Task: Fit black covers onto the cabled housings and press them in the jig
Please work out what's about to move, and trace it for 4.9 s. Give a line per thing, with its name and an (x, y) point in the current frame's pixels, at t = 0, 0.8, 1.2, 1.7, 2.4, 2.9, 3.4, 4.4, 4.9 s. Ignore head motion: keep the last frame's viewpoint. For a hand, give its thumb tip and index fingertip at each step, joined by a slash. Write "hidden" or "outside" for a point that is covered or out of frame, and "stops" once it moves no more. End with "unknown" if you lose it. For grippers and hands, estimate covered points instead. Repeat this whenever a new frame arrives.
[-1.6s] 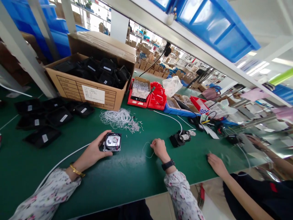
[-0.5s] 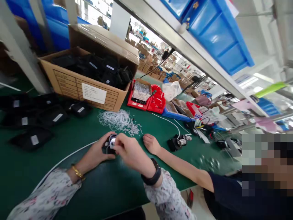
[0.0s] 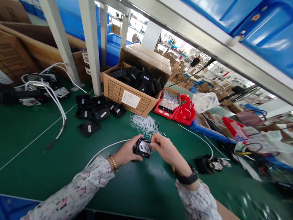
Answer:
black housing with white cable: (143, 147) (143, 147) (143, 148) (144, 148) (145, 149) (145, 154) (145, 155) (145, 151) (146, 148)
thin white gasket ring: (145, 147) (144, 146) (144, 147) (145, 147) (146, 148) (145, 154) (145, 155) (145, 150) (146, 147)
left hand: (143, 161)/(144, 136) (142, 158)/(139, 130) (143, 158)/(140, 131) (142, 157)/(144, 139) (142, 144)/(143, 138) (147, 142)/(144, 144) (146, 145)/(146, 144) (143, 144)/(143, 144) (142, 151)/(145, 140)
right hand: (153, 144)/(154, 145) (144, 137)/(143, 138) (144, 136)/(144, 139) (144, 138)/(146, 140) (149, 140)/(147, 143) (152, 146)/(148, 146) (151, 142)/(147, 149) (153, 144)/(148, 145) (152, 154)/(153, 139)

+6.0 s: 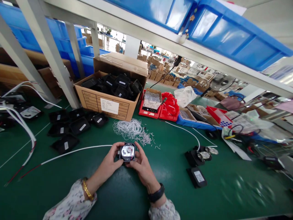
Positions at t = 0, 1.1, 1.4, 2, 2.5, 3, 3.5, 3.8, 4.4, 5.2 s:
black housing with white cable: (128, 152) (126, 157) (126, 156) (127, 155) (128, 155) (126, 155) (127, 154) (127, 154) (118, 157) (129, 163)
black cover with white label: (197, 177) (197, 177) (197, 177) (198, 175) (185, 185) (181, 181) (178, 181) (174, 181) (121, 154) (133, 156)
left hand: (122, 160)/(125, 145) (122, 164)/(125, 149) (124, 161)/(125, 149) (124, 159)/(125, 146) (124, 162)/(118, 139) (123, 164)/(112, 138) (124, 163)/(113, 138) (124, 165)/(113, 138) (122, 165)/(116, 139) (129, 167)/(138, 145)
right hand: (131, 163)/(136, 143) (135, 151)/(136, 147) (136, 149)/(135, 148) (194, 170)/(210, 172) (182, 193)/(188, 170) (177, 184)/(188, 169) (178, 190)/(182, 167) (177, 193)/(175, 169) (120, 156)/(134, 137) (136, 158)/(133, 151)

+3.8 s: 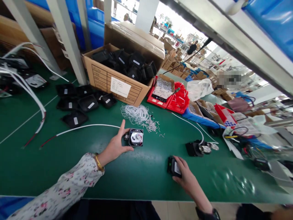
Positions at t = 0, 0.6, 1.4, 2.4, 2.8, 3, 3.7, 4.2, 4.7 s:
black housing with white cable: (136, 138) (128, 139) (135, 145) (135, 136) (133, 136) (133, 139) (134, 141) (134, 144) (132, 144)
black cover with white label: (175, 167) (134, 137) (144, 141) (140, 131) (137, 129) (134, 135) (135, 136) (136, 140) (133, 140)
left hand: (133, 147)/(122, 121) (130, 147)/(127, 122) (138, 150)/(149, 131) (136, 137)/(141, 121) (138, 136)/(138, 120) (133, 142)/(137, 124) (132, 144)/(138, 126) (131, 146)/(142, 130) (130, 146)/(142, 132)
right hand: (175, 176)/(176, 157) (131, 139)/(145, 123) (146, 143)/(142, 136) (151, 142)/(143, 137) (144, 142)/(140, 137) (142, 144)/(141, 137) (144, 147)/(138, 142) (146, 147)/(138, 144) (141, 148)/(138, 141)

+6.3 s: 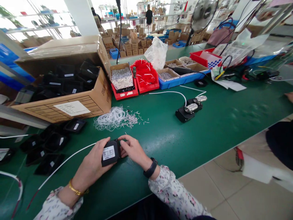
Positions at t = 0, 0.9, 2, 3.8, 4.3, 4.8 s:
black housing with white cable: (115, 153) (72, 174) (72, 192) stops
black cover with white label: (109, 153) (101, 173) (123, 172) stops
left hand: (113, 159)/(111, 139) (96, 178)/(96, 159) (124, 136)/(125, 135) unknown
right hand: (120, 145)/(118, 141) (107, 177)/(104, 161) (140, 131)/(142, 132) (140, 123)/(138, 125) (119, 135)/(123, 137) (135, 153)/(138, 152)

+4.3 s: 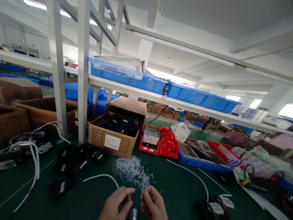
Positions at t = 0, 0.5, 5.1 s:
black housing with white cable: (7, 163) (7, 163) (5, 174)
left hand: (132, 201)/(136, 195) outside (11, 182)/outside
right hand: (147, 192)/(145, 197) outside unknown

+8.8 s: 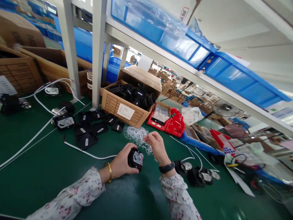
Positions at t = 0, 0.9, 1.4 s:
black housing with white cable: (136, 159) (132, 161) (132, 165)
thin white gasket ring: (145, 145) (159, 184) (161, 183)
left hand: (137, 172)/(138, 149) (133, 171)/(132, 151) (133, 179)/(134, 155)
right hand: (150, 134)/(150, 137) (174, 183)/(173, 183) (162, 172)/(162, 174)

